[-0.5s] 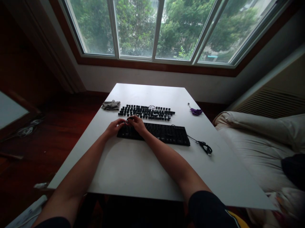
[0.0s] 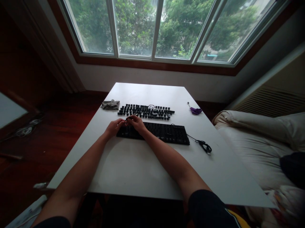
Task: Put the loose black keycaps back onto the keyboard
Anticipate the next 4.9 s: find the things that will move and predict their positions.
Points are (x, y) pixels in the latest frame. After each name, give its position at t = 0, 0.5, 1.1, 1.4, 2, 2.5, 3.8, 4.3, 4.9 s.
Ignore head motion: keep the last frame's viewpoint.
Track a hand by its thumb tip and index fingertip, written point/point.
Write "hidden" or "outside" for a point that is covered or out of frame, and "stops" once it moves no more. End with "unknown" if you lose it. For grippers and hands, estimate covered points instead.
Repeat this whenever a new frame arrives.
keycap puller: (129, 117) (131, 116) (130, 117) (130, 117) (132, 117) (134, 116) (138, 115) (136, 115) (135, 115)
left hand: (124, 122)/(126, 124) (124, 123)/(127, 121) (124, 122)/(126, 120) (125, 122)/(125, 121) (123, 122)/(126, 118) (124, 122)/(124, 120) (125, 121)/(126, 118) stops
right hand: (128, 120)/(128, 119) (129, 118)/(130, 118) (128, 120)/(128, 119) (128, 119)/(129, 119) (131, 117)/(133, 117) (133, 116)/(135, 116) (140, 112)/(141, 114) (135, 114)/(136, 115) (135, 114)/(137, 115)

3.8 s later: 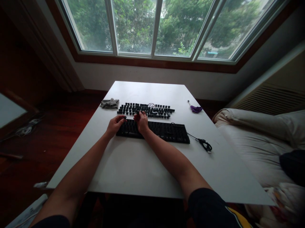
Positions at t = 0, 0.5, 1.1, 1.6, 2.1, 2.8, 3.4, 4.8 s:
keycap puller: (138, 113) (135, 113) (135, 113) (134, 114) (132, 114) (132, 115) (132, 115) (123, 121)
black keycap: (125, 118) (125, 118) (124, 117) (122, 116) (122, 117) (114, 117) (118, 114) hidden
left hand: (125, 120)/(126, 117) (125, 119)/(126, 117) (125, 120)/(125, 116) (122, 118)/(123, 114) (122, 117)/(123, 116) (115, 117)/(115, 114) (117, 117)/(118, 114) (123, 119)/(124, 118)
right hand: (140, 111)/(141, 113) (135, 112)/(136, 114) (135, 112)/(136, 114) (134, 114)/(134, 114) (132, 115)/(133, 115) (131, 115)/(132, 116) (131, 115)/(133, 116) (122, 126)/(123, 125)

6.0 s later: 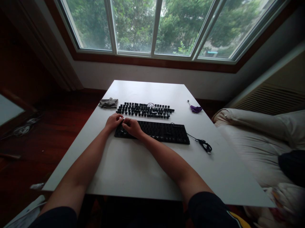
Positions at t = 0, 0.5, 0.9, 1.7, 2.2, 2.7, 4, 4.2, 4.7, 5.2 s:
keycap puller: (124, 122) (131, 116) (131, 116) (133, 115) stops
black keycap: hidden (128, 121) (128, 120) (129, 118) (128, 116) (128, 116) (127, 116) (126, 116) (126, 114) (126, 113)
left hand: (122, 119)/(123, 119) (123, 117)/(124, 117) (126, 120)/(128, 118) (127, 120)/(130, 118) (126, 119)/(127, 115) (127, 118)/(128, 115) (126, 116)/(128, 117) (127, 117)/(127, 116) (124, 116)/(128, 113) (125, 115)/(126, 111)
right hand: (123, 125)/(123, 126) (128, 116)/(129, 118) (130, 115)/(131, 116) (132, 114)/(133, 115) (134, 112)/(135, 114) (134, 112)/(135, 114) (131, 114)/(132, 115) (131, 114)/(132, 115) stops

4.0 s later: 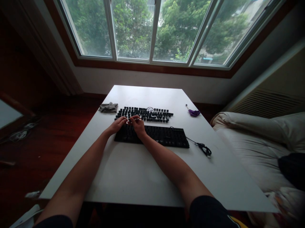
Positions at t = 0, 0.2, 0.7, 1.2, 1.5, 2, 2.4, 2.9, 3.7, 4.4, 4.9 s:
black keycap: (127, 120) (126, 120) (126, 119) (126, 117) (124, 118) (120, 119) stops
left hand: (126, 120)/(127, 121) (127, 121)/(127, 120) (124, 120)/(128, 118) (125, 119)/(126, 115) (124, 120)/(124, 115) (121, 120)/(121, 118) (120, 122)/(122, 120) (119, 122)/(120, 119) stops

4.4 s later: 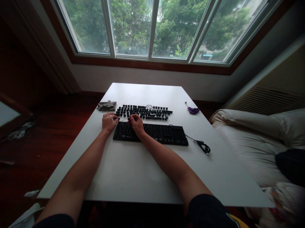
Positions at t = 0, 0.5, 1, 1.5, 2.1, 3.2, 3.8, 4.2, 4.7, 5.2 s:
keycap puller: (131, 118) (131, 118) (131, 118) (130, 119) (123, 122) (124, 123) (130, 120) (136, 117) stops
black keycap: hidden hidden hidden hidden hidden hidden (127, 125) (133, 122) (130, 122) (129, 120)
left hand: (117, 119)/(117, 119) (116, 119)/(118, 118) (116, 119)/(120, 118) (117, 118)/(120, 118) (122, 121)/(124, 121) (124, 123)/(125, 123) (124, 122)/(126, 122) (125, 121)/(128, 122) (127, 125)/(130, 122) (127, 121)/(130, 119)
right hand: (130, 116)/(131, 118) (130, 116)/(131, 118) (130, 116)/(131, 118) (128, 117)/(129, 121) (122, 124)/(123, 127) (123, 126)/(124, 129) (130, 118)/(129, 124) (138, 114)/(135, 120) (139, 112)/(135, 117) (140, 113)/(136, 117)

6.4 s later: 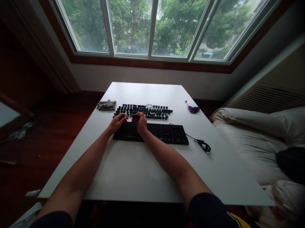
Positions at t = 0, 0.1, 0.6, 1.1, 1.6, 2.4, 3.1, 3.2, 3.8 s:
black keycap: (127, 117) (127, 117) (128, 117) (127, 118) (126, 117) (127, 117) (120, 114) (119, 115) (123, 116)
left hand: (127, 119)/(127, 117) (127, 119)/(127, 116) (127, 119)/(128, 117) (126, 118)/(127, 117) (125, 119)/(126, 117) (126, 119)/(128, 115) (119, 117)/(121, 113) (119, 117)/(121, 114) (122, 118)/(124, 116)
right hand: (140, 113)/(137, 115) (140, 112)/(137, 115) (134, 115)/(132, 117) (135, 116)/(134, 117) (133, 117)/(132, 119) stops

